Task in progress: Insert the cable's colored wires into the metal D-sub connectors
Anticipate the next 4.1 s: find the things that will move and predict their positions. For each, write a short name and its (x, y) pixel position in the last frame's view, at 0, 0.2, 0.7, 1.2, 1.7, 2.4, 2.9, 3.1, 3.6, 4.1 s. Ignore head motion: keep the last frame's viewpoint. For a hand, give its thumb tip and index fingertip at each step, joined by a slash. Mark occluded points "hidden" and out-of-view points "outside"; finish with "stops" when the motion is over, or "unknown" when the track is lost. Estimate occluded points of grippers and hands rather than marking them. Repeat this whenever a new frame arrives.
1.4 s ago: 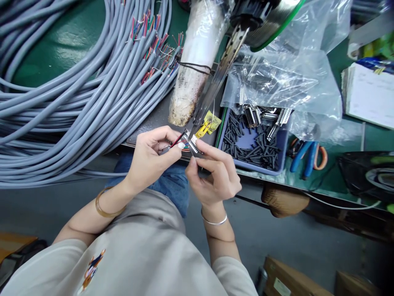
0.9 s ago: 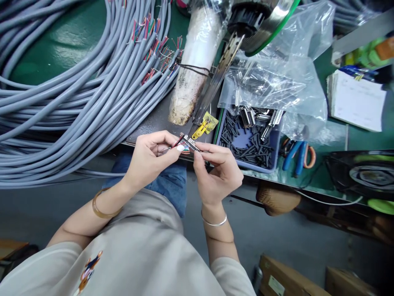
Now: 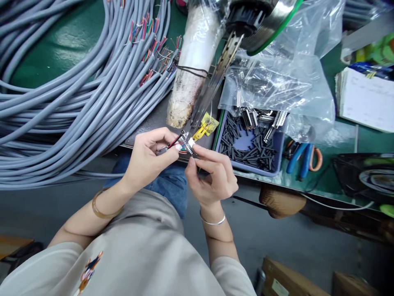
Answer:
metal D-sub connector: (188, 145) (188, 145) (186, 142) (188, 141) (183, 151) (170, 163) (172, 163) (177, 155) (174, 159) (168, 164)
grey cable with colored wires: (165, 150) (165, 150) (164, 149) (165, 147) (163, 161) (147, 168) (147, 166) (156, 164) (153, 170) (148, 176)
thin solder wire: hidden hidden hidden hidden hidden (212, 172) (206, 160) (205, 156) (200, 147) hidden
left hand: (185, 150)/(177, 153) (186, 152)/(176, 155) (187, 151)/(177, 152) (192, 147)/(177, 150) (186, 163)/(181, 152) (152, 173)/(149, 171) (154, 171)/(154, 169) (169, 164)/(164, 161) (166, 173)/(162, 173) (155, 181)/(154, 180)
right hand: (190, 156)/(189, 162) (190, 157)/(192, 164) (189, 153)/(191, 160) (187, 153)/(188, 157) (192, 158)/(193, 163) (205, 175)/(213, 178) (175, 181)/(176, 186) (184, 165)/(184, 168) (184, 167)/(184, 169) (175, 177)/(174, 181)

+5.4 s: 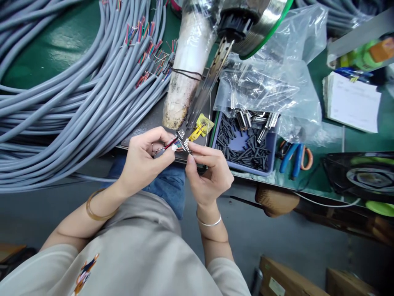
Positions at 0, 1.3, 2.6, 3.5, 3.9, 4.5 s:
grey cable with colored wires: (161, 151) (161, 149) (161, 157) (161, 150) (160, 151) (161, 162)
thin solder wire: (210, 111) hidden hidden (208, 112) (210, 113) (213, 120)
left hand: (180, 149)/(170, 153) (179, 148)/(168, 149) (179, 157)/(171, 155) (180, 147)/(168, 149) (179, 150)/(170, 152) (178, 163)/(175, 162)
right hand: (188, 156)/(189, 160) (185, 153)/(187, 157) (188, 163)/(188, 167) (185, 154)/(187, 158) (185, 155)/(186, 162) (192, 158)/(189, 166)

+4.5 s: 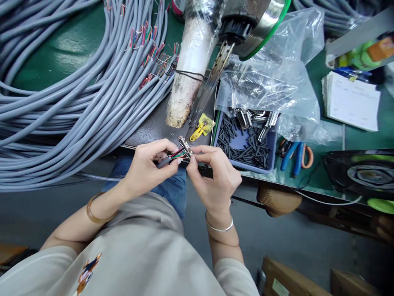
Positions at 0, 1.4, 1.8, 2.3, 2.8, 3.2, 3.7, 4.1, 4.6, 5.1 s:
metal D-sub connector: (185, 147) (183, 139) (183, 137) (183, 139) (186, 140) (185, 142) (191, 158) (187, 167) (189, 157) (184, 158)
grey cable with colored wires: (165, 160) (163, 152) (162, 149) (162, 149) (163, 152) (164, 152) (165, 166) (162, 172) (163, 167) (160, 163)
thin solder wire: (215, 119) hidden hidden hidden hidden hidden (234, 145) (217, 131) (218, 138) (202, 151)
left hand: (181, 161)/(178, 160) (181, 150)/(173, 151) (179, 147)/(173, 148) (183, 149)/(173, 149) (183, 149)/(176, 152) (185, 154)/(175, 152) (183, 171)/(178, 163) (182, 175)/(175, 166) (177, 171)/(177, 163) (174, 165)/(169, 163)
right hand: (194, 156)/(192, 164) (189, 153)/(188, 159) (190, 148)/(189, 155) (186, 150)/(187, 160) (188, 152)/(192, 159) (190, 154)/(192, 163) (229, 184)/(222, 179) (190, 162)/(195, 171) (210, 168)/(209, 161) (166, 188)/(165, 177)

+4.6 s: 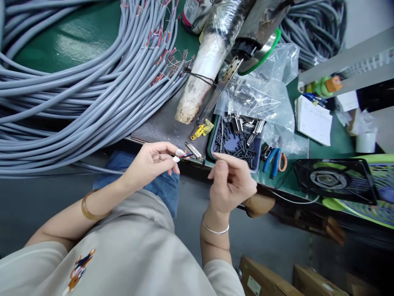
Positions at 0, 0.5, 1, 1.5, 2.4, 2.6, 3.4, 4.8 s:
metal D-sub connector: (194, 152) (190, 152) (183, 170) (188, 157) (191, 136) stops
grey cable with colored wires: (169, 160) (167, 156) (162, 166) (167, 157) (169, 144) (170, 143) (168, 148) (169, 143)
thin solder wire: (222, 136) (207, 146) (224, 135) (230, 154) hidden hidden hidden hidden
left hand: (182, 164)/(182, 157) (181, 157)/(175, 156) (172, 177)/(163, 173) (183, 164)/(172, 161) (183, 143)/(182, 145) (185, 140)/(184, 144) (188, 147)/(185, 149) (184, 142)/(185, 148)
right hand: (213, 162)/(212, 155) (172, 179)/(170, 169) (184, 180)/(190, 175) (220, 189)/(211, 184) (193, 148)/(194, 155) (193, 146)/(194, 151) (195, 150)/(196, 154) (190, 147)/(191, 152)

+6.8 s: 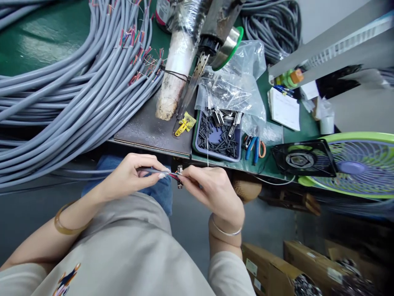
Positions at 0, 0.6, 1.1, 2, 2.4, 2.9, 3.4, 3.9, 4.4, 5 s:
metal D-sub connector: (180, 177) (189, 179) (177, 159) (180, 170) (179, 183) (175, 154) (174, 144) (172, 143) (172, 130) (174, 129)
grey cable with colored wires: (154, 172) (167, 171) (157, 157) (159, 164) (155, 169) (158, 164) (155, 152) (153, 148) (151, 142) (151, 138)
thin solder wire: (207, 144) hidden hidden (190, 128) (189, 137) (192, 141) (196, 144) hidden hidden hidden
black heat-shrink sleeve: hidden (221, 140) (211, 143) (175, 159) (175, 162) (174, 165) (175, 154) (174, 152) hidden hidden
left hand: (167, 176)/(172, 178) (184, 177)/(179, 176) (175, 157)/(166, 156) (178, 168)/(168, 167) (170, 163)/(172, 160) (177, 167)/(167, 166) (172, 153)/(161, 153) (172, 151)/(161, 149) (170, 138)/(165, 140) (169, 134)/(167, 135)
right hand: (179, 176)/(181, 183) (222, 138)/(221, 141) (212, 141)/(210, 141) (178, 154)/(176, 160) (169, 168)/(164, 167) (183, 159)/(176, 151) (174, 168)/(168, 154) (183, 155)/(184, 154) (181, 143)/(183, 147) (180, 141)/(182, 143)

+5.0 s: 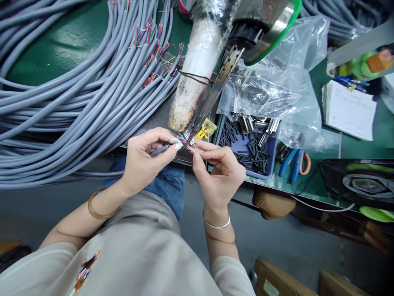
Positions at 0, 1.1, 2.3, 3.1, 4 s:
metal D-sub connector: (187, 141) (186, 140) (186, 149) (189, 139) (193, 160)
grey cable with colored wires: (161, 150) (160, 151) (163, 157) (161, 150) (164, 170)
thin solder wire: hidden hidden (226, 150) hidden (209, 146)
left hand: (181, 145)/(178, 147) (180, 148)/(180, 149) (181, 154)/(175, 156) (180, 146)/(176, 148) (185, 171)/(179, 160)
right hand: (193, 154)/(195, 158) (189, 150)/(190, 155) (221, 174)/(221, 167) (192, 153)/(191, 155) (200, 175)/(206, 180)

